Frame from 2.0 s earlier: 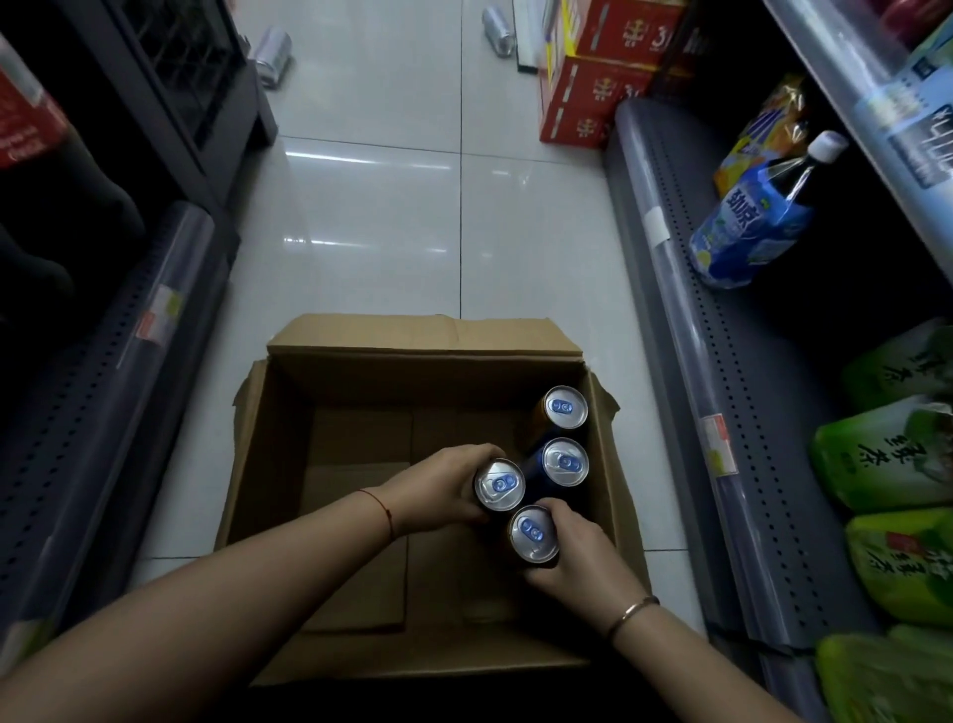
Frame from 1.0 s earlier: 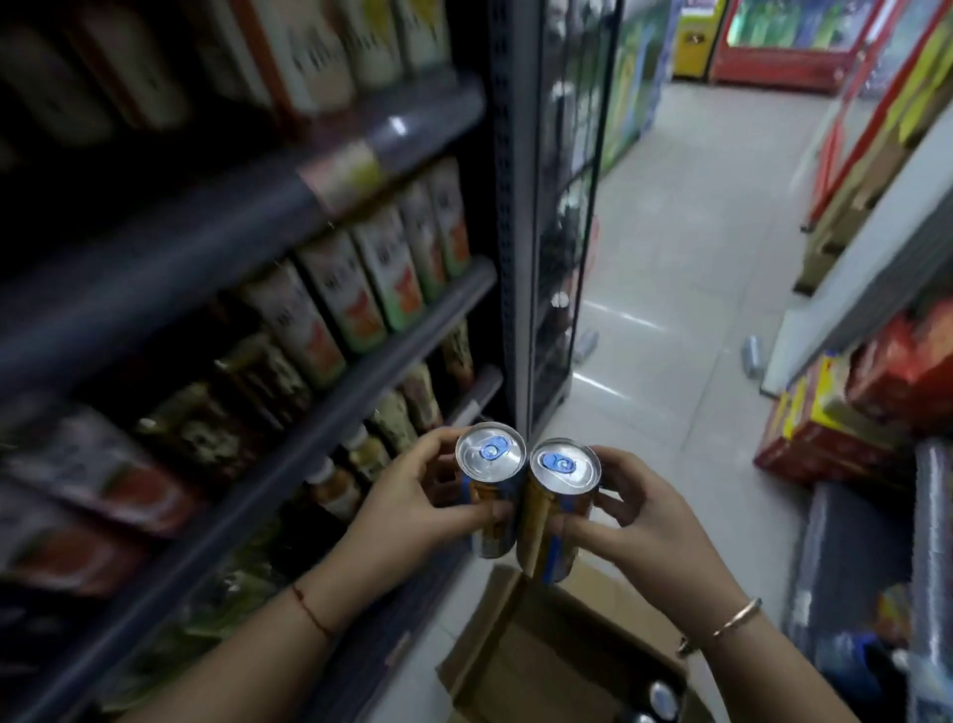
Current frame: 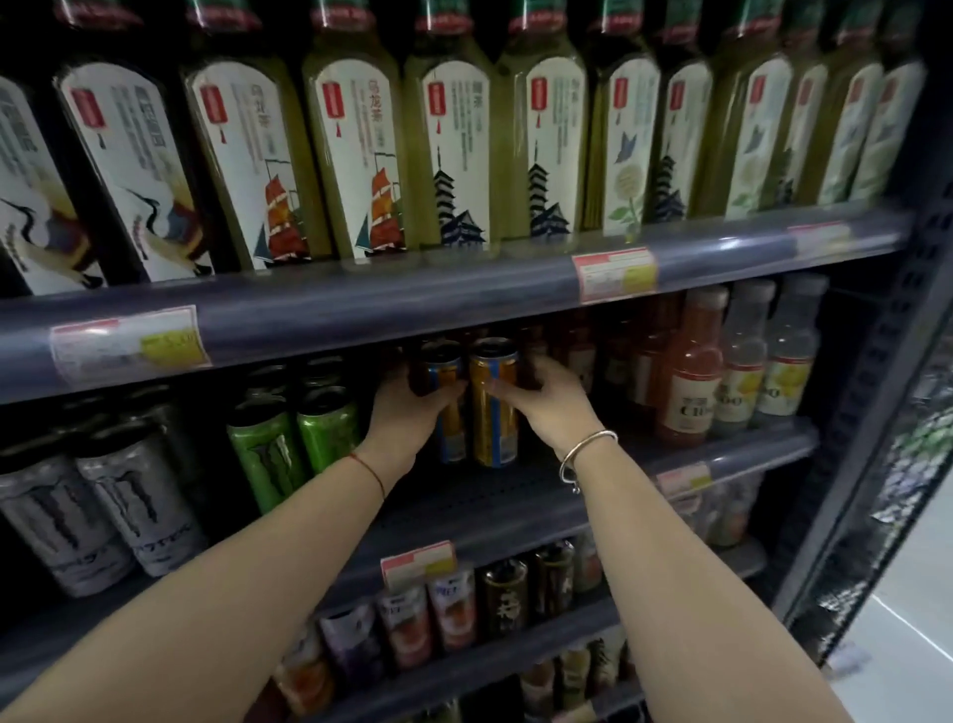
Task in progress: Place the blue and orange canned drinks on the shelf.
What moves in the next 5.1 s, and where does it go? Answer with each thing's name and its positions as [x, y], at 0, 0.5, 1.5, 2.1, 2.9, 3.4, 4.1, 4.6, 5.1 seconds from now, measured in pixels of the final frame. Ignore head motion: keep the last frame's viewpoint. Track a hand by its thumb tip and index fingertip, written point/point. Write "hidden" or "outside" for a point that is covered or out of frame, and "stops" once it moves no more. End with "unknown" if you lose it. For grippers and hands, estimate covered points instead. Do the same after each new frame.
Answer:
orange and blue can: [445, 402] [416, 393] [419, 379] stops
orange and blue can: [494, 402] [461, 388] [463, 372] stops
orange and blue can: outside outside outside outside outside outside outside outside [694, 643]
blue can with orange logo: outside outside outside outside outside outside outside outside [789, 678]
left hand: [465, 379]/[445, 358] [430, 372]/[418, 353] [478, 425]/[418, 391] outside outside outside outside outside [736, 670]/[703, 579]
right hand: [484, 382]/[494, 363] [449, 372]/[457, 356] [497, 423]/[503, 398] outside outside outside outside outside [772, 675]/[803, 603]

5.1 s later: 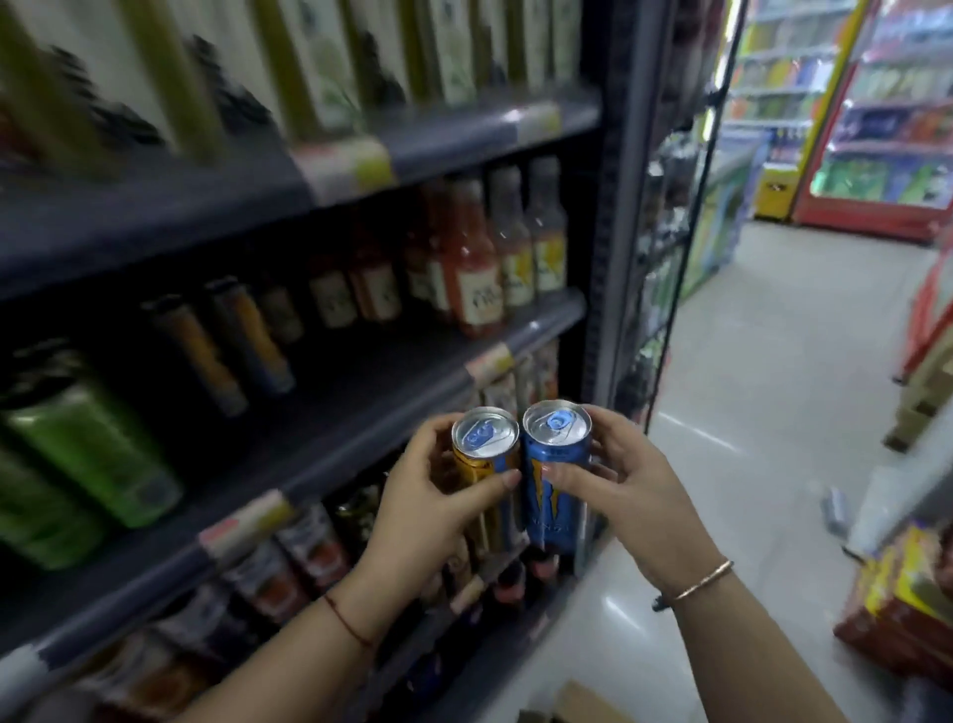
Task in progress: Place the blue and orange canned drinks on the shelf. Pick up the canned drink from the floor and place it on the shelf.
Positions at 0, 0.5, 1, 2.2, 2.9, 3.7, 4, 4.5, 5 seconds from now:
orange and blue can: [488, 480] [244, 374] [215, 395] [236, 418] hidden hidden hidden hidden hidden
blue can with orange logo: [557, 477] [310, 351] [273, 364] [297, 384] hidden hidden hidden hidden hidden
open cardboard box: [581, 708] [581, 708] [581, 708] [581, 708] [581, 708] outside outside outside outside
left hand: [519, 486]/[487, 429] [273, 348]/[223, 317] [232, 359]/[188, 340] [493, 618]/[472, 557] outside outside outside outside outside
right hand: [543, 479]/[556, 420] [292, 336]/[304, 298] [251, 343]/[264, 307] [618, 639]/[612, 602] outside outside outside outside outside

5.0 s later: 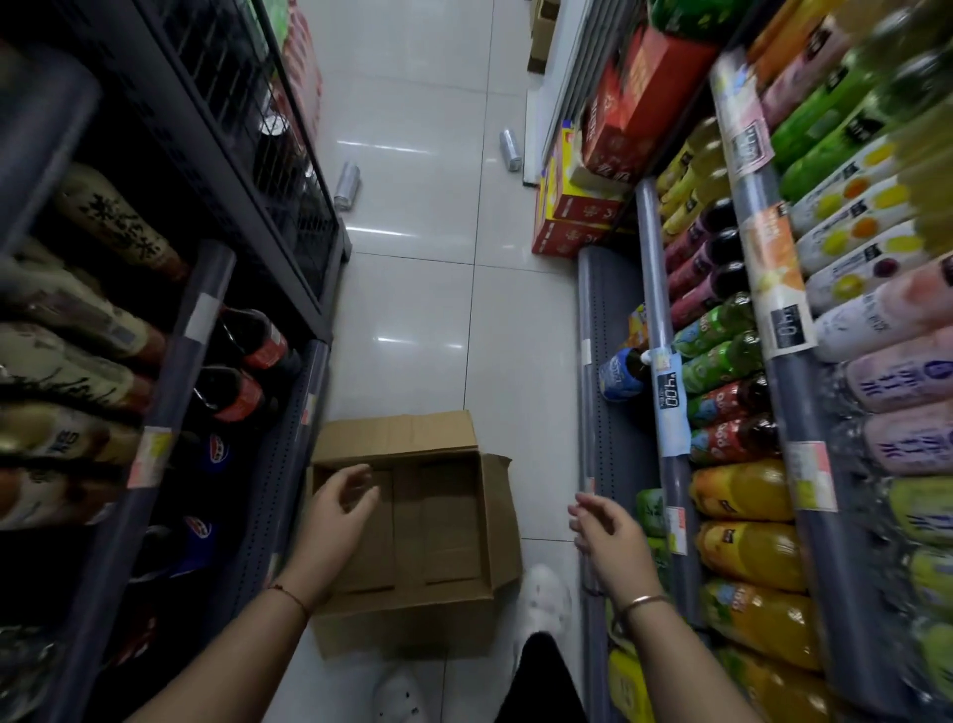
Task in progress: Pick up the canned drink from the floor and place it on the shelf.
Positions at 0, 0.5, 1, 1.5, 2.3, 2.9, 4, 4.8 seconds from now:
silver can: [347, 185] [347, 185] [347, 185] [347, 185] [347, 185] [347, 180] [392, 87] outside
silver can: [509, 149] [509, 149] [509, 149] [509, 149] [509, 149] [509, 149] [458, 91] outside
left hand: [376, 489]/[371, 464] [406, 265]/[394, 256] [404, 86]/[397, 83] [376, 21]/[372, 20] [364, 116]/[359, 120] [359, 184]/[346, 180] [400, 80]/[385, 81] outside
right hand: [575, 511]/[569, 500] [616, 281]/[610, 275] [604, 154]/[597, 154] [535, 55]/[531, 56] [505, 106]/[503, 107] [504, 134]/[505, 134] [450, 79]/[452, 76] outside

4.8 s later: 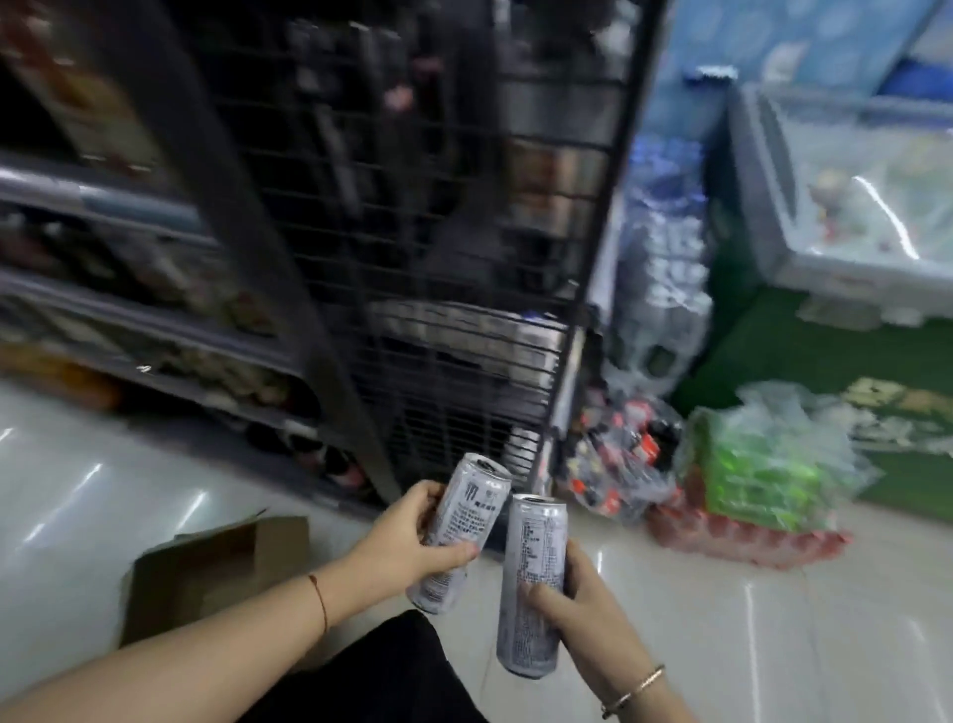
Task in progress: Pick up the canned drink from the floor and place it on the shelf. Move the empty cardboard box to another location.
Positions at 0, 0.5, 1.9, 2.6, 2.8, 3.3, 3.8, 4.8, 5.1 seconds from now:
silver can: [459, 532] [68, 409] outside outside outside outside hidden hidden hidden
silver can: [532, 586] [127, 427] outside outside outside outside hidden hidden hidden
open cardboard box: [216, 589] [216, 589] [216, 589] [216, 589] [216, 589] [216, 589] [216, 589] [172, 611] [68, 593]
left hand: [479, 554]/[461, 501] [74, 419]/[64, 381] outside outside outside outside outside [119, 700]/[94, 711] outside
right hand: [521, 605]/[524, 544] [54, 442]/[141, 392] outside outside/[11, 30] outside/[8, 23] outside [81, 473]/[69, 473] [202, 532]/[185, 524] [129, 499]/[110, 487]

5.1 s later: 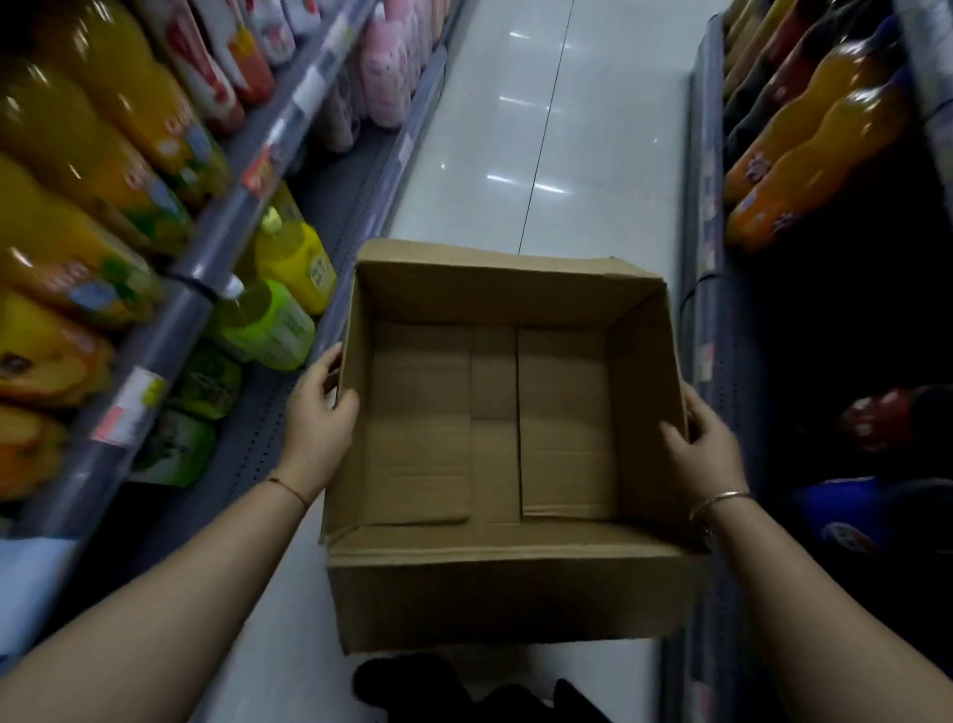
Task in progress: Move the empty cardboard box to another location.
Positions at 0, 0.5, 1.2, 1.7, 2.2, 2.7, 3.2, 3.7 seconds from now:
open cardboard box: [503, 432] outside outside outside outside outside outside outside
left hand: [353, 382]/[340, 342] outside outside outside outside outside outside outside
right hand: [666, 424]/[677, 377] outside outside outside outside outside outside outside

